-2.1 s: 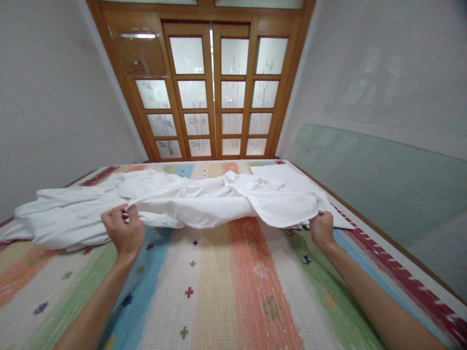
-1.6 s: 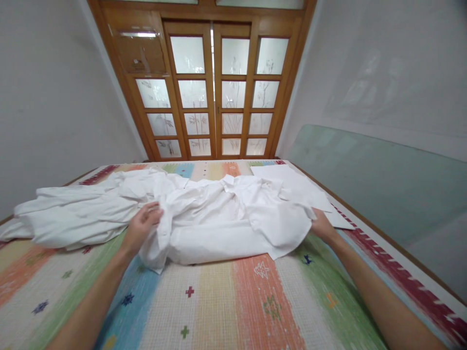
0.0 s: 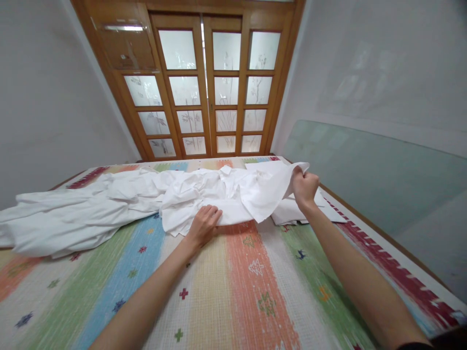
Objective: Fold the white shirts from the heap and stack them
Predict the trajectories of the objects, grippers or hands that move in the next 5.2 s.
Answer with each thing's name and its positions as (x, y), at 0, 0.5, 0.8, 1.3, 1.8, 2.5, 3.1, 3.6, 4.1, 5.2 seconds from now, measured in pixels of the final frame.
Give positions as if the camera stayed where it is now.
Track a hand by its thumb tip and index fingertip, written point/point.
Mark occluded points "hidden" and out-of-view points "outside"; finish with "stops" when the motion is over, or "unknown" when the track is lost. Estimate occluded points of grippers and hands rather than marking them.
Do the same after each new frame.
white button-up shirt: (223, 197) (225, 197) (227, 214) (231, 219) (234, 219) (234, 219) (233, 221) (233, 221) (235, 224) (233, 229)
left hand: (212, 223)/(221, 218) (191, 223)/(207, 211) (200, 258)/(210, 264) (249, 275)/(247, 248) (257, 266)/(277, 250) (268, 286)/(275, 279) (266, 275)/(263, 272) (264, 291)/(261, 289) (251, 245)/(250, 229) (246, 256)/(239, 229)
right hand: (296, 164)/(292, 179) (309, 171)/(309, 186) (321, 216)/(317, 215) (316, 256)/(308, 239) (335, 245)/(330, 242) (322, 240)/(318, 239) (305, 262)/(302, 263) (319, 262)/(306, 265) (334, 261)/(319, 259) (287, 183)/(290, 172)

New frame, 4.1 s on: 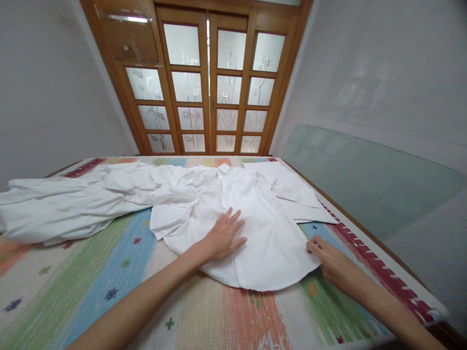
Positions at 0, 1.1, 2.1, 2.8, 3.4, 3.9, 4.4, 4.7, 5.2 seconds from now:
white button-up shirt: (231, 220) (228, 225) (228, 223) (229, 233) (228, 230) (226, 226) (225, 221) (226, 224) (225, 225)
left hand: (245, 240)/(245, 225) (240, 251)/(234, 225) (227, 276)/(230, 274) (228, 335)/(224, 328) (236, 278)/(242, 251) stops
right hand: (324, 258)/(309, 257) (283, 183)/(286, 172) (267, 200)/(274, 208) (281, 219)/(289, 215) (262, 203)/(268, 201) (289, 179)/(293, 178) unknown

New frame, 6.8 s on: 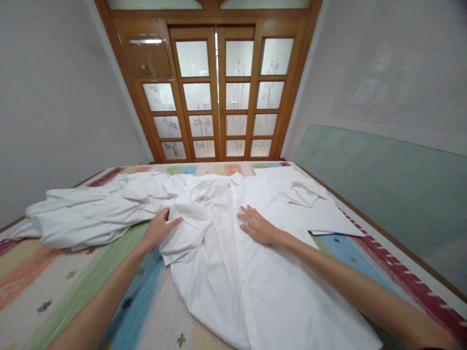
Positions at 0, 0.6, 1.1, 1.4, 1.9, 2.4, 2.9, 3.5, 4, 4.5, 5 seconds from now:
white button-up shirt: (238, 243) (238, 247) (236, 247) (234, 244) (234, 243) (237, 246) (236, 252) (237, 256) (238, 258) (238, 257) (235, 242)
left hand: (183, 217)/(178, 212) (186, 205)/(186, 210) (173, 189)/(175, 192) (145, 175)/(144, 173) (182, 222)/(181, 222) (178, 273)/(174, 263) (149, 288)/(140, 296) (142, 346)/(168, 310) outside (195, 256)/(193, 252) (163, 186)/(160, 176)
right hand: (241, 226)/(237, 217) (205, 218)/(214, 204) (213, 229)/(210, 216) (236, 229)/(229, 215) (236, 245)/(230, 226) (235, 238)/(233, 224) (233, 236)/(235, 224) (227, 246)/(230, 224) (244, 293)/(231, 253) (235, 235)/(232, 235) (211, 196)/(212, 197)

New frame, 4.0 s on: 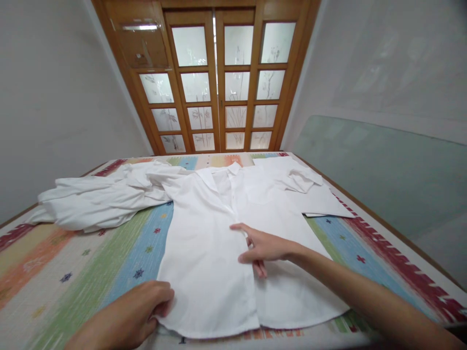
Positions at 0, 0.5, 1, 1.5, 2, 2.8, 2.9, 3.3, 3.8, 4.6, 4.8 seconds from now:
white button-up shirt: (237, 235) (238, 236) (234, 225) (231, 222) (231, 219) (232, 219) stops
left hand: (150, 319)/(162, 320) (198, 233)/(196, 231) (166, 174)/(162, 165) (164, 175)/(159, 174) (174, 179)/(165, 176) (119, 154)/(128, 149) (124, 160)/(129, 155) (136, 180)/(144, 178) (136, 172)/(137, 176) (147, 166)/(145, 161) (183, 168)/(185, 161)
right hand: (242, 262)/(231, 232) (234, 217)/(231, 218) (211, 183)/(213, 185) (198, 179)/(201, 176) (215, 165)/(217, 166) (228, 180)/(230, 180) stops

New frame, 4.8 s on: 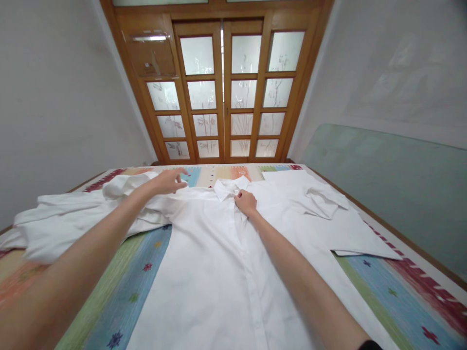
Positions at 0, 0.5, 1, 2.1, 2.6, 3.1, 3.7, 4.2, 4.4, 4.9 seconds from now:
white button-up shirt: (242, 249) (240, 245) (238, 240) (240, 242) stops
left hand: (184, 186)/(186, 177) (224, 189)/(227, 190) (226, 183)/(227, 183) (235, 201)/(231, 193) (231, 199)/(230, 194) stops
right hand: (237, 197)/(237, 198) (247, 197)/(244, 197) (239, 201)/(243, 193) (239, 193)/(240, 188) (236, 190)/(240, 184) (231, 187)/(228, 184) (228, 187)/(226, 182) (227, 185)/(226, 184) (228, 189)/(226, 187) (240, 188)/(234, 184)

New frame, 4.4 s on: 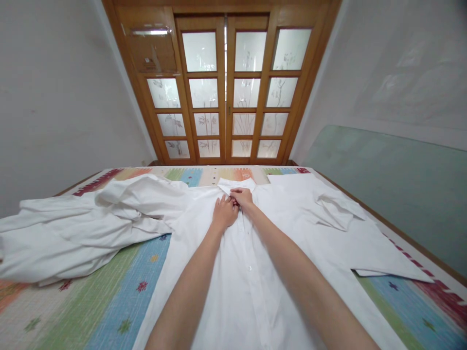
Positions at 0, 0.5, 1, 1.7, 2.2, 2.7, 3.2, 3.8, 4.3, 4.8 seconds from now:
white button-up shirt: (247, 253) (246, 252) (246, 254) (247, 256) (248, 270) (251, 286) (255, 289) (255, 296) (261, 307) (260, 307)
left hand: (235, 205)/(236, 200) (236, 205)/(237, 199) (235, 206)/(235, 200) (235, 209)/(236, 201) (222, 243)/(222, 227) (213, 295)/(209, 262) (254, 327)/(251, 283) outside outside outside
right hand: (231, 194)/(230, 191) (245, 193)/(238, 188) (244, 188)/(238, 186) (238, 205)/(233, 196) (250, 244)/(249, 225) (260, 288)/(261, 269) (253, 278)/(247, 265) (258, 291)/(248, 270) outside outside

